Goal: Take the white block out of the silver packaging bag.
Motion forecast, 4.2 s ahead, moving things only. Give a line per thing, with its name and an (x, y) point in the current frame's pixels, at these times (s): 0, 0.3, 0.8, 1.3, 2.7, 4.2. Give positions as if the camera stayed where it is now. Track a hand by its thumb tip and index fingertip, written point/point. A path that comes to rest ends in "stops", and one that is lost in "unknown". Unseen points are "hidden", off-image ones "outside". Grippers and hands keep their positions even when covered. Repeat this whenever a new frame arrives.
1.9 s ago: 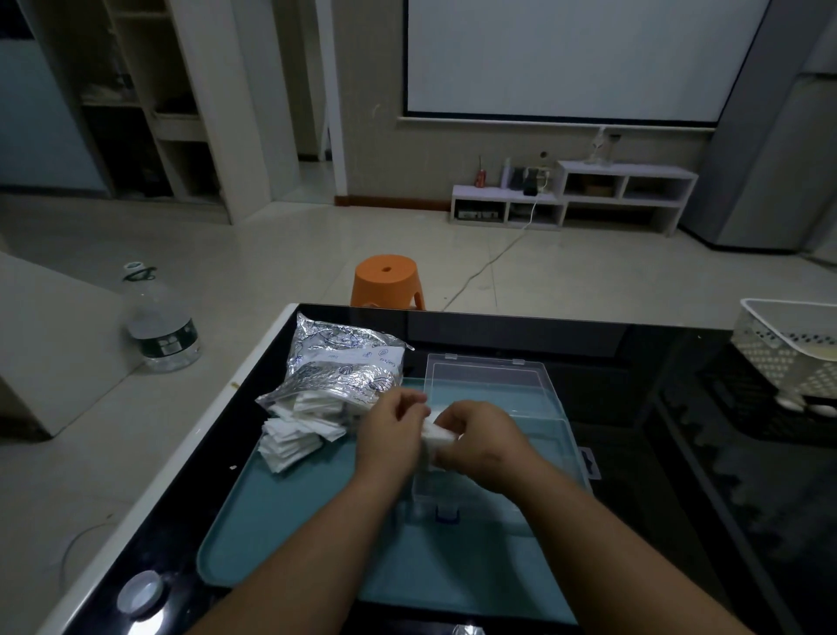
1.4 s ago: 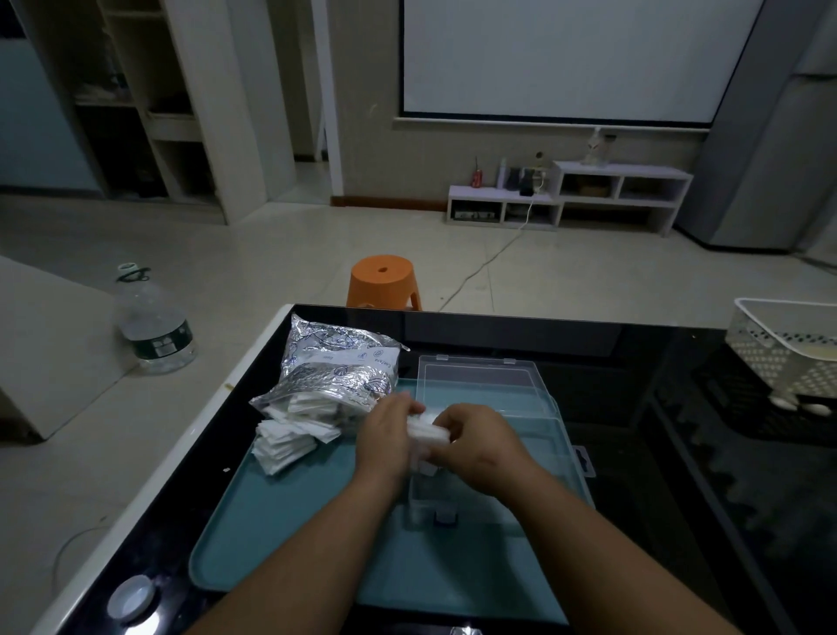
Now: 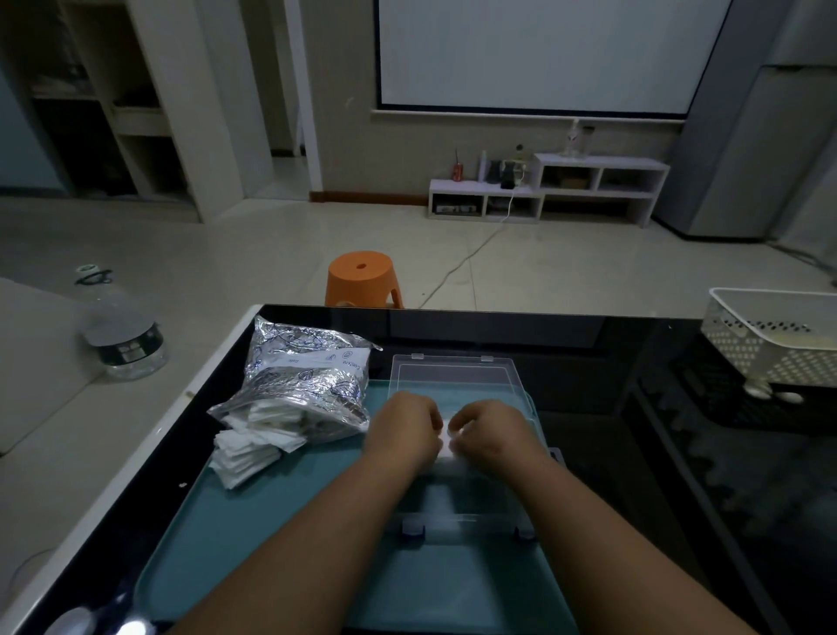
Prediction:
stack of white cotton pads: (445, 443) (446, 444) (427, 449) stops
stack of white cotton pads: (243, 457) (243, 457) (243, 457) (279, 437) (287, 455) (378, 453)
left hand: (439, 431)/(441, 421) (442, 438)/(441, 425) (371, 411)/(381, 398) (259, 446)/(264, 424) (277, 449)/(263, 413) (364, 395)/(375, 406)
right hand: (451, 440)/(447, 429) (456, 440)/(447, 427) (428, 415)/(411, 403) (353, 425)/(338, 412) (365, 415)/(358, 401) (392, 477)/(392, 437)

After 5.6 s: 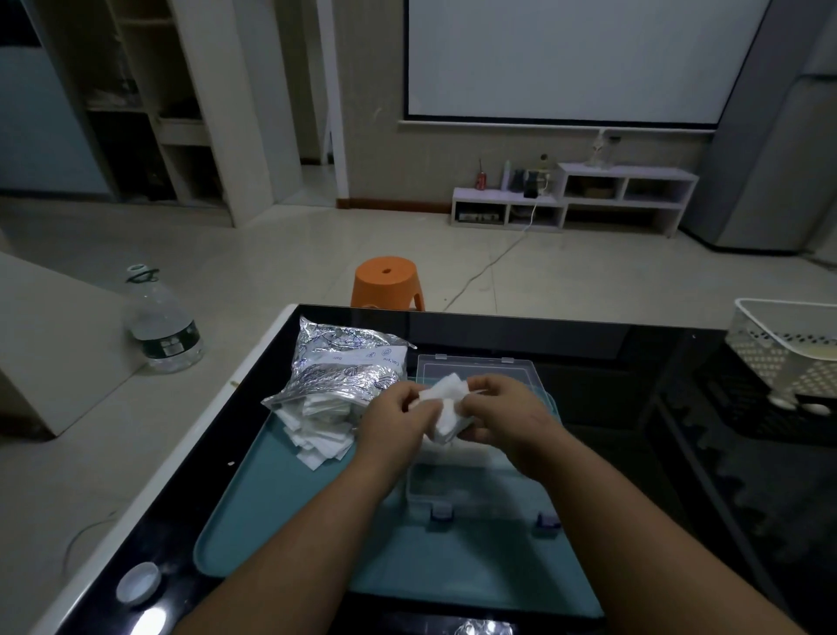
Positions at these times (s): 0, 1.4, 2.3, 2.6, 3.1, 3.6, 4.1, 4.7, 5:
stack of white cotton pads: (443, 406) (506, 434) (492, 437) stops
stack of white cotton pads: (322, 443) (322, 443) (322, 443) (323, 442) (325, 442) (318, 441) (315, 425) (300, 438) (333, 417)
left hand: (439, 400)/(440, 403) (498, 432)/(494, 423) (441, 400)/(439, 390) (375, 414)/(377, 407) (288, 433)/(298, 428) (276, 440)/(300, 417) (299, 430)/(311, 421) (262, 411)/(263, 419) (305, 396)/(305, 402)
right hand: (457, 412)/(456, 392) (527, 435)/(516, 430) (489, 404)/(476, 391) (433, 406)/(416, 396) (369, 434)/(349, 442) (333, 474)/(294, 464) (333, 460)/(323, 438) (350, 437)/(343, 437) (404, 406)/(400, 402)

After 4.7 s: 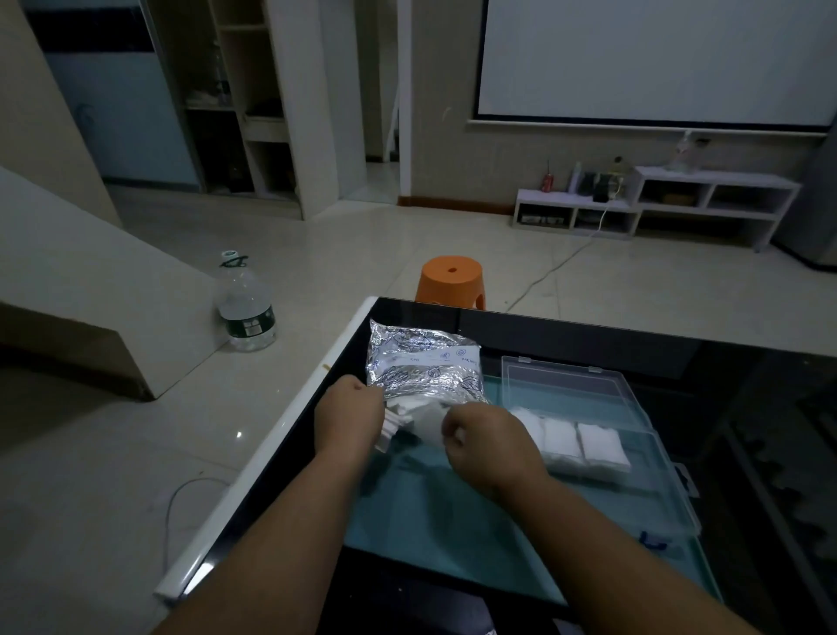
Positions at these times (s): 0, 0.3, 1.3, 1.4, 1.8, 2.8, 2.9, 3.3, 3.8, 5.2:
stack of white cotton pads: (396, 424) (433, 408) (532, 406) (541, 400) (534, 404) (537, 397) (533, 401) (535, 405) (535, 402) (541, 407)
left hand: (367, 395)/(368, 402) (412, 384)/(410, 391) (507, 417)/(516, 386) (506, 420)/(514, 382) (508, 421)/(520, 380) (504, 403)/(514, 385) (506, 407)/(517, 385) (514, 395)/(524, 386) (509, 411)/(518, 386) (512, 407)/(527, 390)
right hand: (450, 428)/(441, 427) (506, 404)/(505, 400) (553, 396)/(553, 389) (562, 391)/(561, 382) (546, 396)/(554, 388) (557, 384)/(564, 382) (550, 388)/(554, 390) (556, 394)/(558, 393) (555, 392)/(556, 392) (565, 380)/(558, 377)

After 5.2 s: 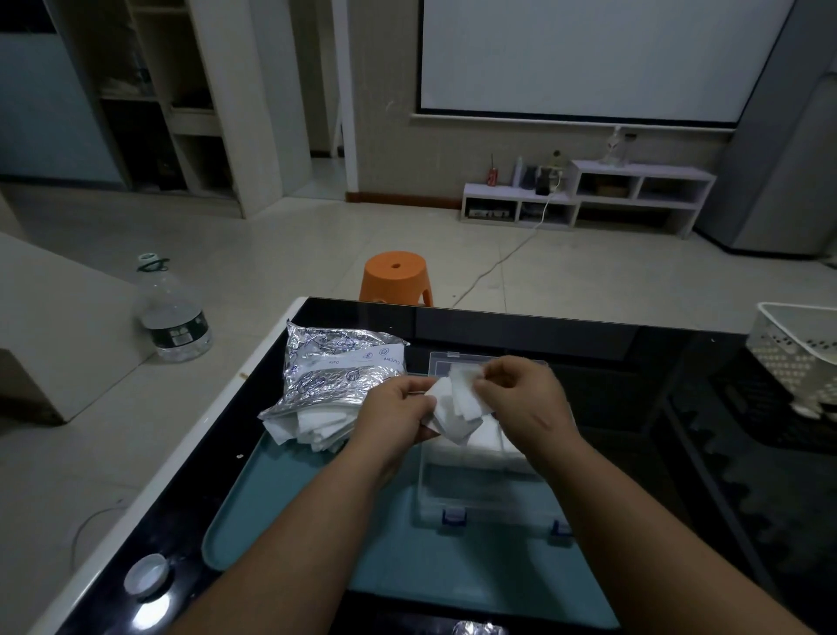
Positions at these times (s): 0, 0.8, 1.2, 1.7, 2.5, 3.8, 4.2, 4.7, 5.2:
stack of white cotton pads: (458, 403) (432, 429) (434, 443) (439, 429) (555, 416) (556, 436) (552, 444) stops
stack of white cotton pads: (324, 424) (324, 424) (324, 424) (324, 424) (324, 424) (324, 424) (324, 424) (324, 424) (351, 417)
left hand: (429, 406)/(443, 387) (414, 390)/(421, 399) (407, 413)/(416, 396) (414, 391)/(427, 400) (541, 408)/(539, 403) (554, 438)/(543, 422) (534, 428)/(544, 419) (442, 403)/(457, 389) (330, 411)/(340, 402)
right hand: (478, 375)/(471, 372) (445, 438)/(446, 424) (439, 459)/(435, 427) (447, 432)/(451, 421) (560, 411)/(562, 408) (572, 444)/(569, 435) (574, 438)/(569, 432) (512, 411)/(490, 387) (410, 424)/(395, 409)

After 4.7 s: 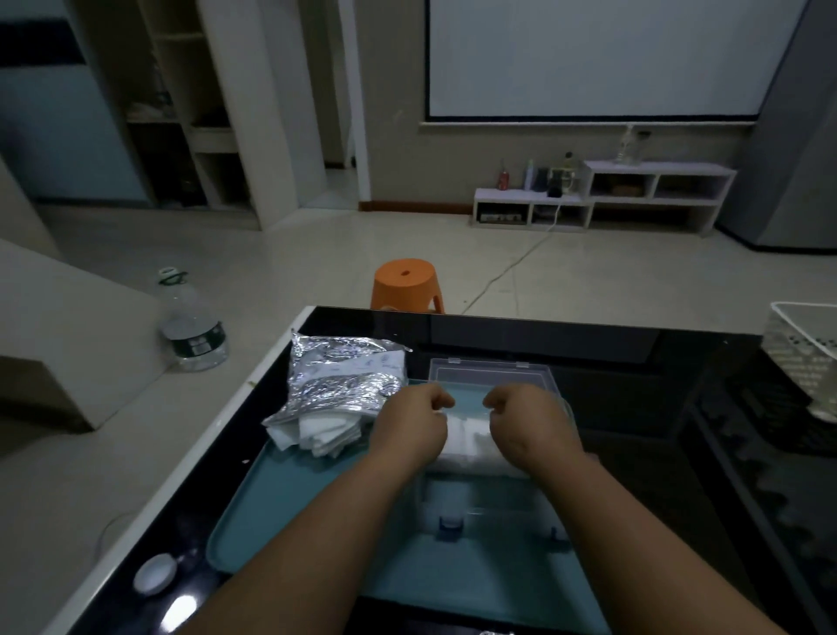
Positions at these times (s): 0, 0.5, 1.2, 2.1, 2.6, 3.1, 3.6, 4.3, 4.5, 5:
stack of white cotton pads: (328, 431) (346, 423) (340, 419) (343, 416) (334, 407) (384, 396) (424, 422) (426, 438) stops
left hand: (435, 408)/(450, 394) (324, 417)/(336, 408) (336, 425)/(332, 401) (327, 422)/(330, 403) (325, 410)/(321, 400) (369, 414)/(377, 395) (390, 399)/(399, 392) (400, 408)/(410, 411) stops
right hand: (504, 416)/(484, 391) (403, 429)/(389, 415) (383, 442)/(361, 406) (378, 446)/(358, 414) (379, 440)/(352, 409) (412, 393)/(420, 383) (429, 442)/(431, 412) (426, 462)/(430, 431) (415, 466)/(424, 410) (430, 452)/(428, 405)

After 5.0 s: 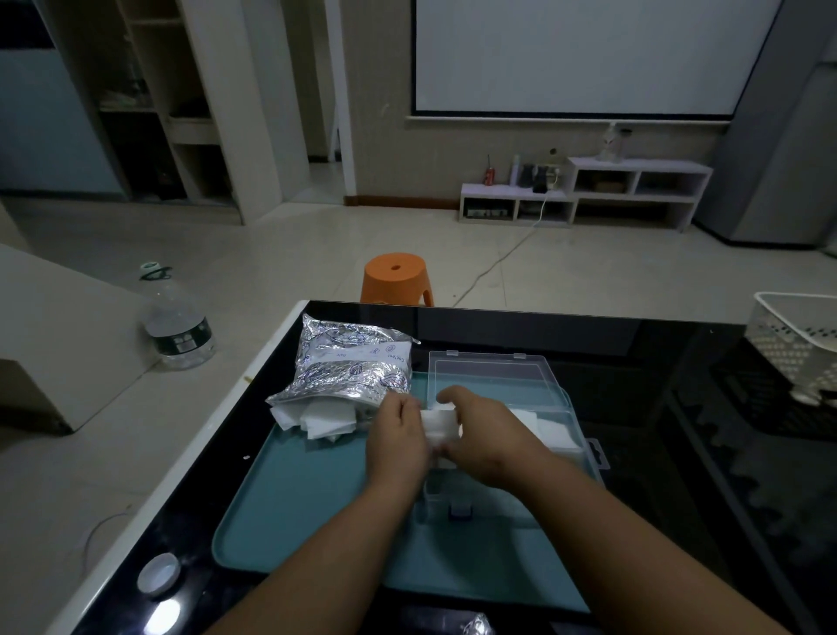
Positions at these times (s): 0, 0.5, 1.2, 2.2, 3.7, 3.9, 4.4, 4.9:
stack of white cotton pads: (439, 428) (439, 427) (441, 405) (453, 468) (444, 486) stops
left hand: (412, 401)/(422, 405) (417, 404)/(425, 411) (415, 389)/(425, 386) (433, 457)/(433, 447) (379, 414)/(388, 408) (346, 407)/(353, 400) (318, 425)/(329, 416) (297, 378)/(294, 367)
right hand: (441, 443)/(436, 396) (436, 436)/(439, 409) (453, 414)/(454, 406) (464, 453)/(472, 432) (455, 430)/(442, 427) (431, 422)/(416, 413) (395, 429)/(373, 422) (390, 382)/(390, 364)

